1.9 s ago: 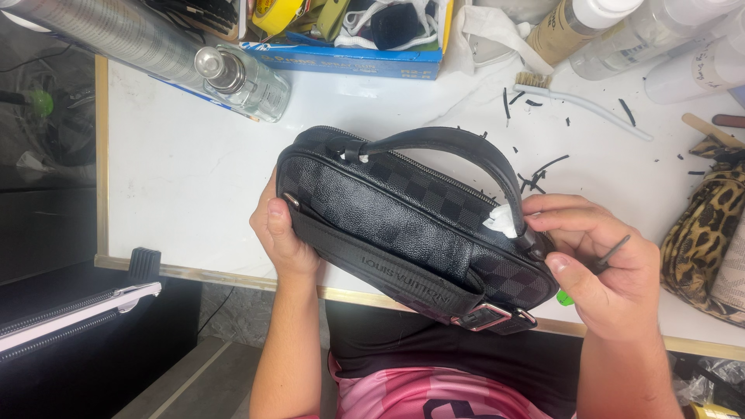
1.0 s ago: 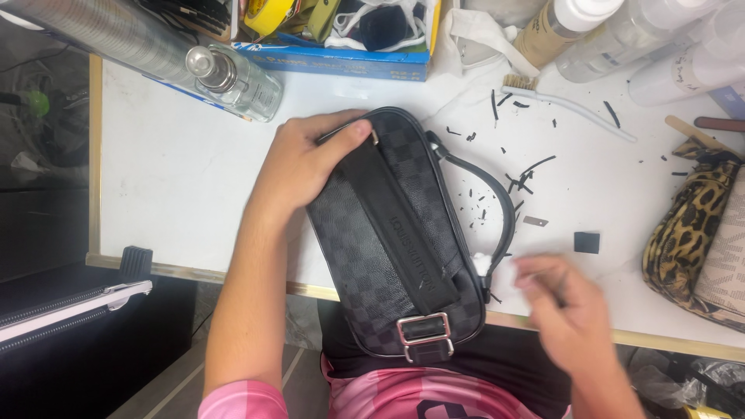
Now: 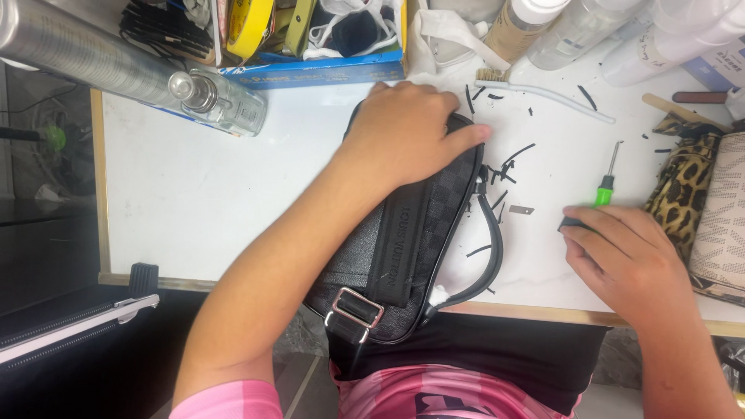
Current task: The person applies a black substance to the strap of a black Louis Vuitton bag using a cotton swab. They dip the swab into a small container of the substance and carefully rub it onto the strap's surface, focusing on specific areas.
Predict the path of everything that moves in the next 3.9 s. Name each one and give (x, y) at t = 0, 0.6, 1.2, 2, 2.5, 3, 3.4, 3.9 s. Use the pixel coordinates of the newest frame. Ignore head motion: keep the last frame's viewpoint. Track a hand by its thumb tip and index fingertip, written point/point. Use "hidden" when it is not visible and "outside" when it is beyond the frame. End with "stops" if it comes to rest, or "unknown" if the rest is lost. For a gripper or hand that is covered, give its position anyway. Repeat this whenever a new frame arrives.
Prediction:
black checkered Louis Vuitton bag: (402, 223) (410, 224) (418, 211) (422, 212) (426, 210) (429, 212) stops
small dark sandpaper square: (570, 222) (504, 211) (506, 222) (507, 233) (481, 287) (474, 290) (498, 275) (484, 284)
left hand: (484, 133)/(442, 122) (517, 123)/(462, 117) (514, 113)/(460, 115) (515, 112)/(462, 116) (514, 103)/(459, 113) (513, 101)/(467, 102) stops
right hand: (576, 239)/(573, 229) (505, 218)/(503, 208) (515, 229)/(508, 223) (522, 247)/(509, 240) (487, 286)/(487, 282) (478, 287)/(476, 277) (491, 282)/(489, 271) (492, 284)/(486, 271)

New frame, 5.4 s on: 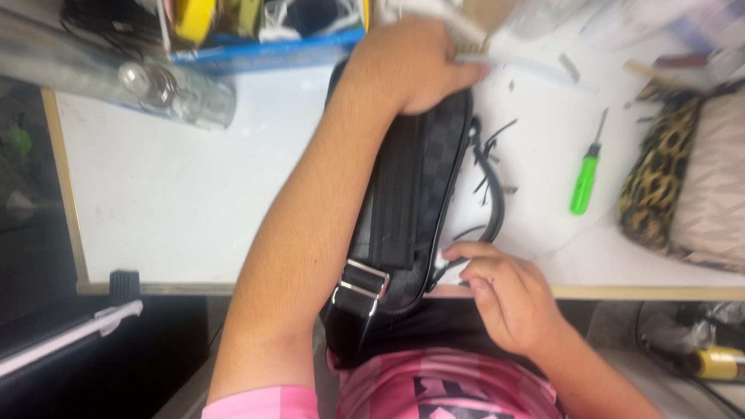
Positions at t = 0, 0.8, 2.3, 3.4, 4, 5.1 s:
black checkered Louis Vuitton bag: (407, 189) (403, 190) (402, 177) (396, 180) (396, 177) (390, 194)
translucent cotton swab box: (702, 5) (702, 5) (702, 5) outside (660, 17) (535, 90)
left hand: (484, 67)/(432, 81) (484, 55)/(436, 73) (485, 38)/(434, 68) (476, 45)/(441, 65) (482, 43)/(442, 60) (515, 116)/(534, 15)
right hand: (475, 278)/(473, 274) (471, 274)/(471, 270) (518, 182)/(514, 161) (696, 5)/outside (737, 29)/outside (529, 117)/(589, 17)

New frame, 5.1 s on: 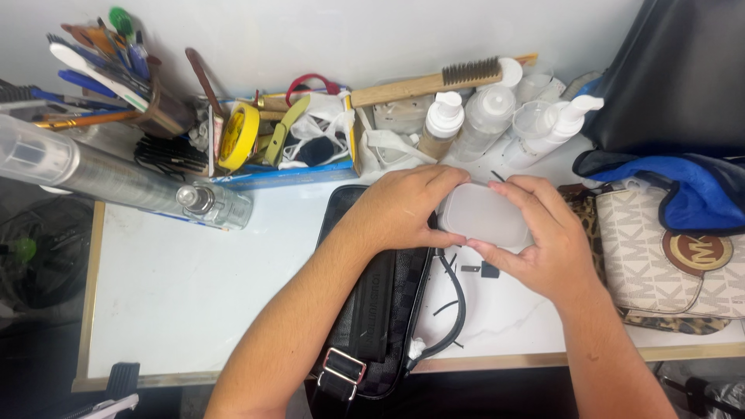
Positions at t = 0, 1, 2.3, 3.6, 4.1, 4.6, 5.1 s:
translucent cotton swab box: (483, 216) (480, 218) (477, 217) (487, 229) (573, 202) (579, 180) (590, 190)
white cotton swab: hidden hidden hidden (589, 271) (648, 259) (595, 218) (596, 226)
left hand: (463, 241)/(464, 179) (453, 243)/(464, 187) (456, 248)/(477, 194) (475, 261)/(481, 193) (465, 205)/(459, 186) (463, 199)/(458, 194) (448, 171)/(431, 113)
right hand: (471, 243)/(495, 185) (529, 203)/(539, 209) (493, 239)/(475, 229) (527, 275)/(571, 269) (586, 235)/(629, 245) (560, 208)/(591, 239) (554, 206)/(591, 239)

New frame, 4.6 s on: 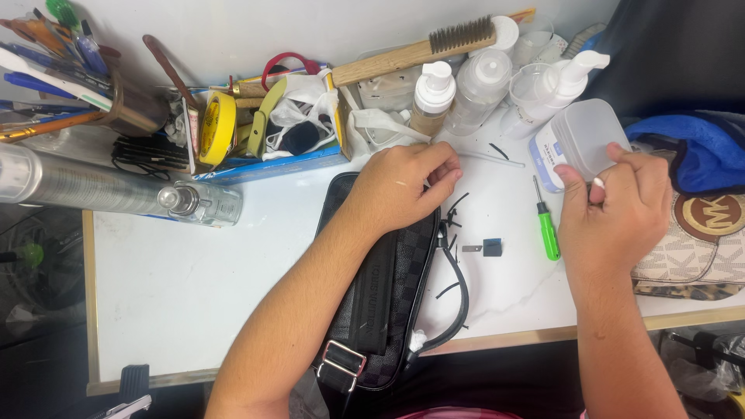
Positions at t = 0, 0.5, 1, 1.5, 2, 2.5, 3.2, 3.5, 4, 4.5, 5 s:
translucent cotton swab box: (579, 144) (581, 155) (591, 136) (566, 130) (561, 123) stops
white cotton swab: (598, 184) (599, 192) (581, 173) (582, 168) (616, 179) (702, 140) (655, 128) (637, 124) (609, 116) (481, 139) (488, 125)
tan foam pump bottle: (431, 101) (431, 101) (432, 102) (427, 122) (452, 131) (639, 98) (587, 35) (592, 40) (582, 35) stops
small black bottle: hidden hidden hidden (469, 89) (469, 89) (451, 91) (449, 101) (448, 104) (447, 110) (417, 145) (458, 206)
white bottle cap: hidden hidden hidden (468, 77) (468, 77) (454, 75) (449, 88) (447, 93) (444, 101) (415, 134) (462, 194)
small clear plastic cup: (530, 87) (530, 87) (530, 87) (530, 87) (530, 87) (530, 87) (530, 87) (530, 87) (530, 87) (530, 87) (519, 103)
left hand: (455, 175)/(449, 170) (438, 146)/(414, 84) (469, 111)/(436, 62) (456, 143)/(445, 89) (484, 158)/(471, 98) (451, 122)/(445, 81) (431, 88)/(451, 57) (434, 88)/(451, 62) (447, 113)/(424, 85) (437, 147)/(403, 111) (459, 218)/(468, 174)
right hand: (560, 176)/(594, 206) (553, 174)/(593, 207) (538, 154)/(582, 184) (554, 166)/(582, 180) (546, 176)/(607, 181) (624, 128)/(697, 129) (589, 49)/(643, 25) (604, 69)/(660, 36) (559, 134)/(596, 136) (470, 135)/(488, 145) (452, 129)/(488, 117)

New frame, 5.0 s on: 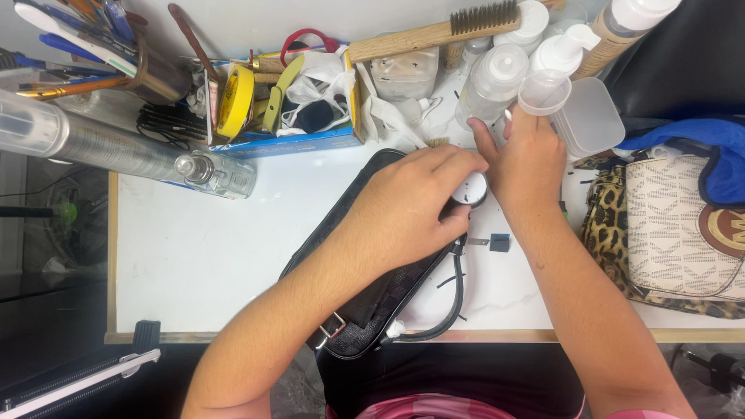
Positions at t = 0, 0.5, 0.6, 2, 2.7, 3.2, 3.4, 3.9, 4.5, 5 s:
white cotton swab: (508, 115) (495, 107) (492, 105) (557, 178) (558, 171) (562, 172) (563, 170) (576, 168) (592, 181) (593, 175)
small black bottle: (463, 198) (441, 210) (436, 208) (522, 177) hidden hidden hidden (552, 179) stops
white bottle cap: (469, 186) (445, 195) (438, 195) (525, 163) (528, 172) hidden hidden hidden hidden hidden
small clear plastic cup: (544, 93) (467, 117) (464, 112) (483, 76) stops
left hand: (463, 210)/(477, 165) (448, 221)/(456, 169) (442, 223)/(448, 170) (532, 192)/(534, 145) (552, 181)/(532, 153) (558, 172)/(547, 148) (554, 167)/(539, 150) (570, 142)/(543, 133) (574, 134)/(535, 122) (585, 150)/(530, 128)
right hand: (469, 117)/(509, 107) (443, 123)/(481, 109) (445, 120)/(484, 101) (504, 196)/(545, 182) (506, 195)/(533, 174) (514, 186)/(529, 156) (508, 184)/(527, 151) (520, 176)/(554, 164) (514, 183)/(571, 174) (511, 182)/(574, 169)

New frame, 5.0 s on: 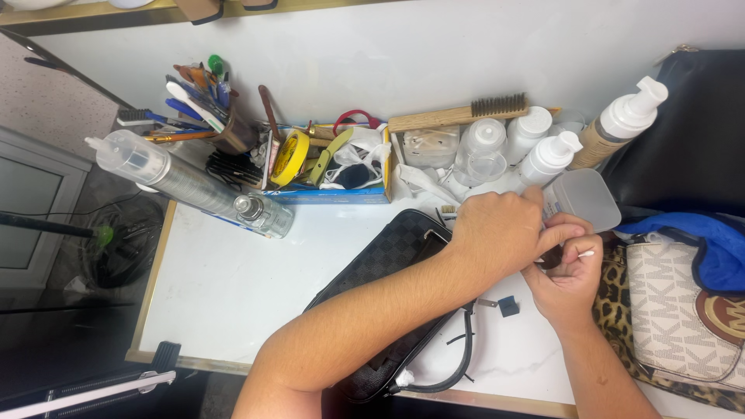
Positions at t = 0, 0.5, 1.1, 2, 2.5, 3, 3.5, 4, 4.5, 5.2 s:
white cotton swab: (583, 255) (601, 260) (614, 262) (636, 254) (604, 270) (587, 280) (575, 281) (582, 272) (602, 262) (616, 247)
small black bottle: (552, 253) (561, 253) (567, 243) (576, 219) (558, 228) stops
white bottle cap: hidden (546, 228) (539, 214) (525, 237) (517, 237) (514, 239) stops
left hand: (574, 234)/(530, 211) (564, 247)/(533, 219) (556, 224)/(533, 219) (527, 264)/(528, 223) (526, 263)/(519, 222) (523, 263)/(518, 222) (523, 264)/(518, 224) (524, 262)/(524, 222) stops
right hand: (514, 254)/(567, 248) (525, 250)/(581, 248) (536, 251)/(593, 250) (555, 228)/(614, 235) (558, 230)/(589, 255) (566, 231)/(582, 262) (554, 228)/(572, 258) (552, 231)/(572, 253) (540, 241)/(580, 247) (551, 247)/(608, 237)

